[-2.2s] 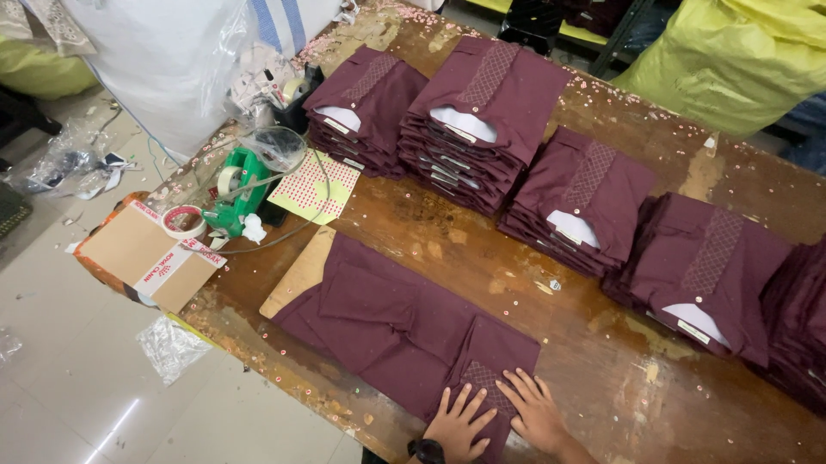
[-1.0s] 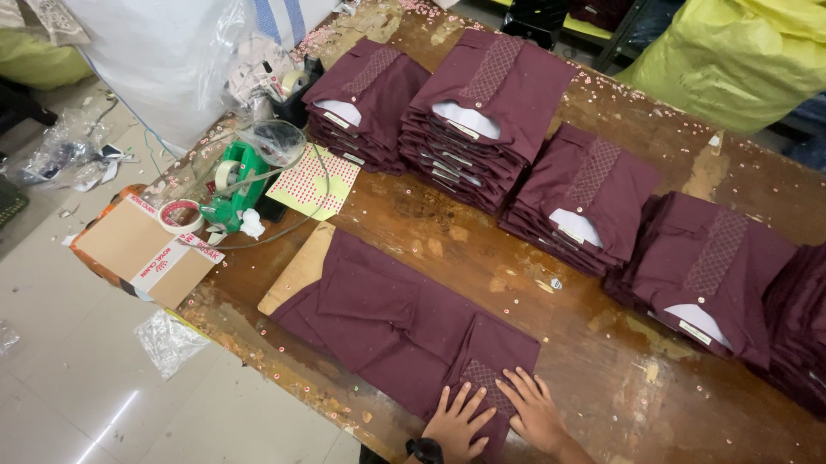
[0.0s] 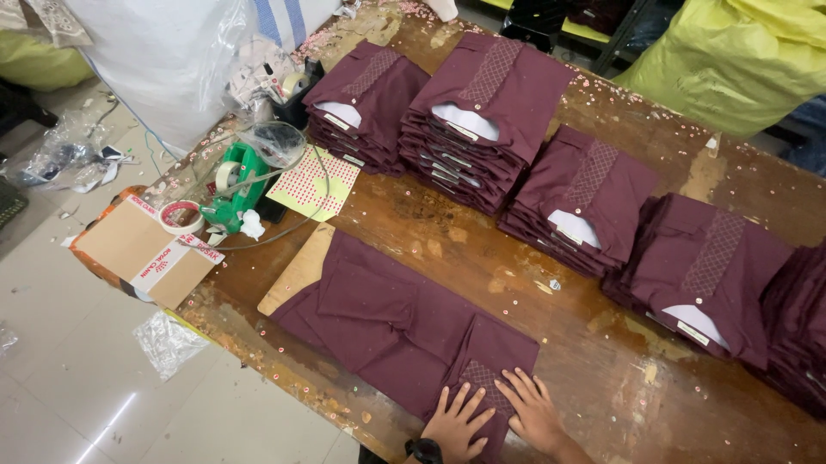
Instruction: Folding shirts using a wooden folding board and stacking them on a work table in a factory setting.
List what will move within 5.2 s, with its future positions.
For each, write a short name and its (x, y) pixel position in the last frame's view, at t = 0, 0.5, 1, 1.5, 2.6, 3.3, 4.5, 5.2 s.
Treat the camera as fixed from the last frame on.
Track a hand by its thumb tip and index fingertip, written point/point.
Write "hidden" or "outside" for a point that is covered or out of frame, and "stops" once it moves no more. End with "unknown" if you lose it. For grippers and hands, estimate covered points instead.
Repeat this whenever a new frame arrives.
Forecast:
maroon shirt with patterned placket: (407, 336) (406, 336) (406, 337) (406, 337) (405, 339) (402, 337) (337, 297) (340, 304)
wooden folding board: (299, 271) (299, 271) (299, 271) (299, 271) (299, 271) (299, 271) (282, 259) (355, 365)
left hand: (486, 440)/(493, 410) (486, 439)/(494, 409) (487, 439)/(494, 410) (486, 439)/(493, 410) (485, 444)/(494, 414) outside/(469, 423) (277, 317)/(276, 324) (299, 378)/(309, 362)
right hand: (516, 416)/(496, 383) (516, 415)/(496, 382) (515, 415)/(497, 382) (516, 416)/(496, 382) (513, 419)/(496, 384) (518, 410)/(505, 395) (348, 240)/(353, 231) (413, 318)/(398, 311)

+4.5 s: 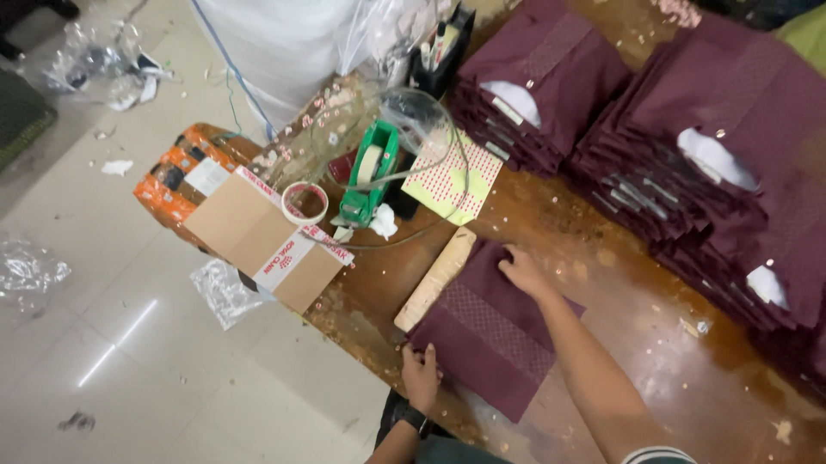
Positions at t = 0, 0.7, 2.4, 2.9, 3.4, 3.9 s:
maroon shirt with patterned placket: (493, 329) (499, 339) (516, 343) (510, 331) (536, 355) (528, 346)
wooden folding board: (436, 280) (535, 422) hidden outside stops
left hand: (428, 344)/(423, 349) (448, 409)/(458, 393) (501, 316)/(509, 293) (453, 346)/(448, 339) (467, 357)/(470, 334) (463, 353)/(459, 350)
right hand: (503, 261)/(503, 247) (585, 369)/(564, 355) unknown

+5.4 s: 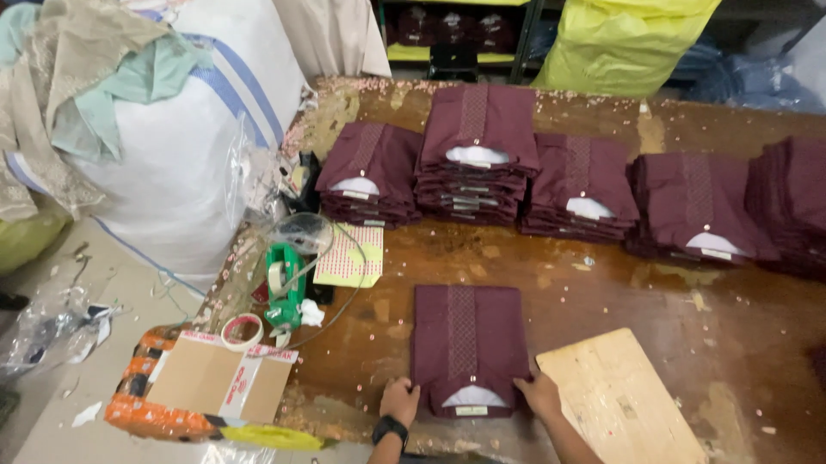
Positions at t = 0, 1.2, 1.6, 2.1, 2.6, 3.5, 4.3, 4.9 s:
maroon shirt with patterned placket: (470, 348) (466, 312) (462, 306) (461, 306) (455, 332) (472, 101) (467, 127) (467, 127)
left hand: (417, 385)/(412, 388) (419, 344)/(419, 341) (414, 340)/(415, 332) (414, 346)/(413, 339) (420, 342)/(406, 341) (432, 125)/(427, 112) (433, 334)/(434, 314) outside
right hand: (517, 379)/(522, 367) (516, 346)/(514, 338) (516, 347)/(517, 339) (514, 355)/(516, 347) (495, 349)/(506, 352) (516, 122)/(527, 111) (479, 341)/(480, 328) outside

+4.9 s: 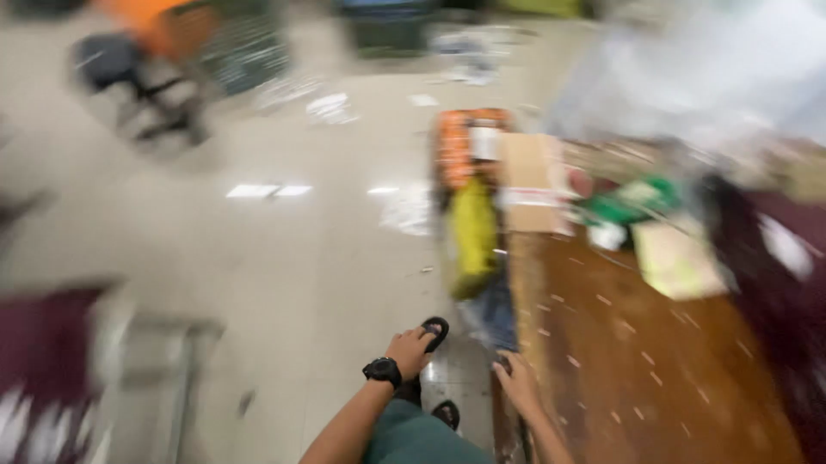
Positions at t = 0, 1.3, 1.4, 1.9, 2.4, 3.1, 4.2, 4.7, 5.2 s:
maroon shirt with patterned placket: (41, 351) outside outside (330, 337) outside outside outside outside outside
left hand: (428, 353)/(435, 331) outside outside (249, 334)/(260, 331) (496, 456)/outside (546, 326)/(542, 324) (664, 408)/(690, 390) outside (615, 393)/(631, 389)
right hand: (495, 364)/(497, 355) (76, 324)/(67, 326) (135, 296)/(133, 302) outside/(459, 460) outside (814, 418)/outside unknown

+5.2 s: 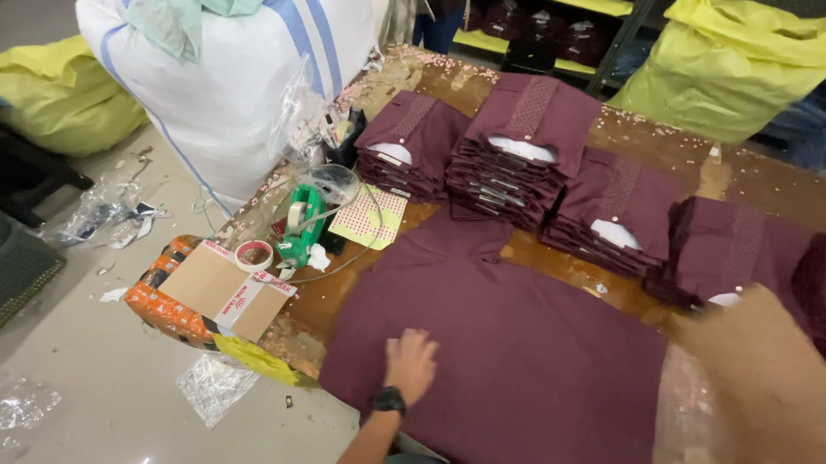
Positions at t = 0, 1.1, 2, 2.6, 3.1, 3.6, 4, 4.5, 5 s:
wooden folding board: (755, 380) (391, 317) (351, 298) stops
maroon shirt with patterned placket: (497, 351) (473, 332) (487, 374) (505, 341) (503, 329) (509, 317) (493, 346) (489, 363) (494, 368)
left hand: (430, 366)/(432, 350) (318, 316)/(312, 303) (339, 362)/(334, 350) (420, 373)/(436, 357) (422, 278)/(422, 266) (437, 217)/(425, 220) (382, 300)/(379, 297) (437, 329)/(440, 314) (457, 345)/(451, 329)
right hand: (742, 348)/(742, 353) outside outside (481, 424)/(493, 403) (585, 389)/(596, 380) (606, 315)/(613, 306) (628, 443)/(632, 435) (455, 347)/(458, 323) (661, 430)/(678, 437)

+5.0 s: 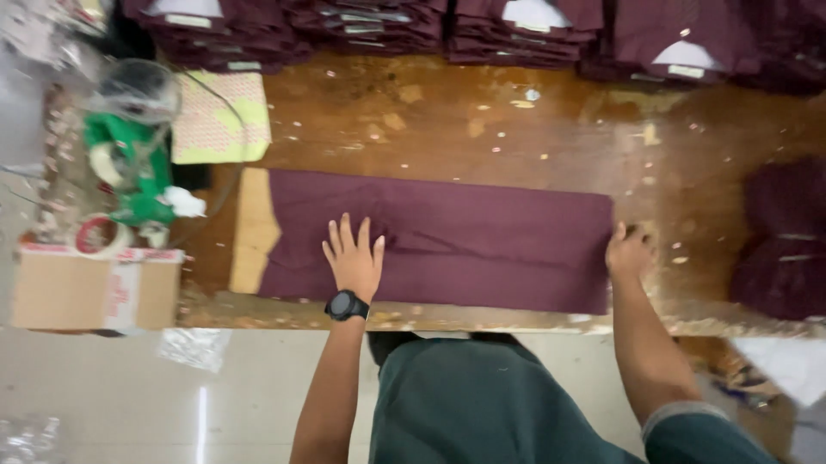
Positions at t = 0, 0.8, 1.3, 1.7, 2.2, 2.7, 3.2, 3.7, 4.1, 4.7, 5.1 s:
wooden folding board: (253, 232) (253, 232) (253, 232) (253, 232) (253, 232) (337, 252) (395, 265) (491, 256) (498, 183) (482, 164) (482, 164)
maroon shirt with patterned placket: (436, 241) (413, 235) (389, 243) (342, 244) (301, 240) (282, 241) (313, 250) (318, 240) (320, 244) (313, 231) outside
left hand: (384, 243)/(372, 226) (540, 295)/(523, 287) (496, 320)/(469, 296) (404, 292)/(413, 296) (258, 298)/(263, 303) (270, 340)/(264, 334) (344, 329)/(330, 323) (344, 321)/(331, 321) (331, 314)/(320, 318) (277, 249)/(275, 227) outside
right hand: (611, 228)/(626, 227) (534, 193)/(535, 180) (528, 257)/(505, 251) (379, 235)/(380, 228) (256, 191)/(254, 173) (306, 184)/(299, 185) (417, 254)/(418, 252) (554, 265)/(554, 270) (475, 213)/(489, 195) (356, 213)/(351, 213) outside

